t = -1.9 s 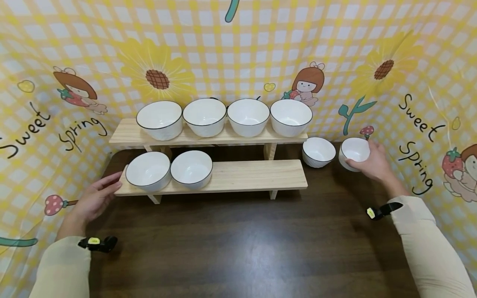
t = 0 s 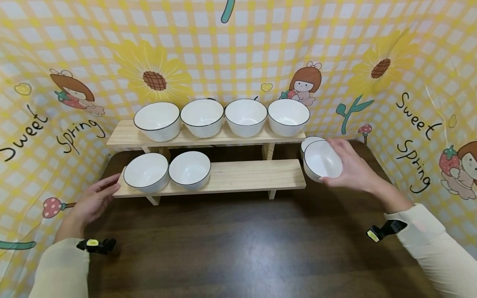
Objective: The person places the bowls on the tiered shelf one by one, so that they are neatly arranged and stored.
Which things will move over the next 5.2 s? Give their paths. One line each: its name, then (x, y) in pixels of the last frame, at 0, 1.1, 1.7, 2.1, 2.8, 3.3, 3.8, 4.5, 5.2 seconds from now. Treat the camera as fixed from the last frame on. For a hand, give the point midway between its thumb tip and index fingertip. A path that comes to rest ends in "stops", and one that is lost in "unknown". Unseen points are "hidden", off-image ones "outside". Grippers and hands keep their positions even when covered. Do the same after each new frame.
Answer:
white bowl with dark rim: (323, 161) (281, 168) (263, 171) (253, 172) (241, 173) (235, 171) (233, 170) stops
right hand: (314, 159) (273, 165) (254, 168) (246, 168) (233, 170) (228, 167) (226, 165) stops

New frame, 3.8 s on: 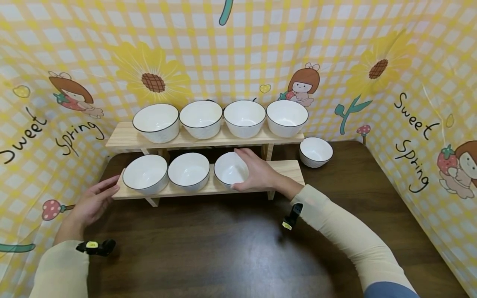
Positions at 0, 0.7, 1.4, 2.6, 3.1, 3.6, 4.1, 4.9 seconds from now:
right hand: (225, 166) (222, 166) (222, 166) (242, 175) (257, 180) (277, 181) (297, 173) (311, 155)

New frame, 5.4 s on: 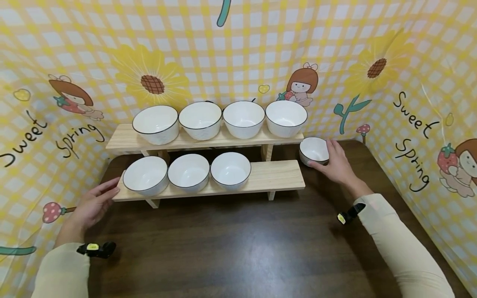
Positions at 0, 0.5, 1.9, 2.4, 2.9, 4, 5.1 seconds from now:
white bowl with dark rim: (315, 152) (314, 152) (314, 152) (314, 153) (318, 155) (322, 160) (294, 171)
right hand: (310, 149) (306, 147) (304, 149) (304, 150) (308, 152) (313, 159) (285, 169)

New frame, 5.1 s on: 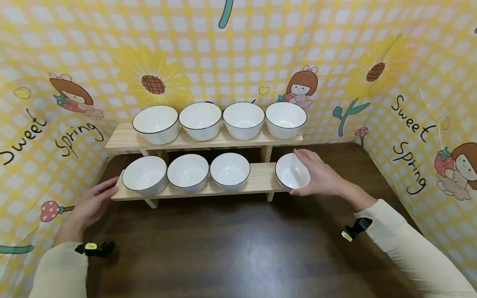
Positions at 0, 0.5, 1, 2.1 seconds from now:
white bowl with dark rim: (293, 172) (279, 173) (273, 172) (268, 171)
right hand: (284, 170) (270, 171) (264, 169) (259, 168)

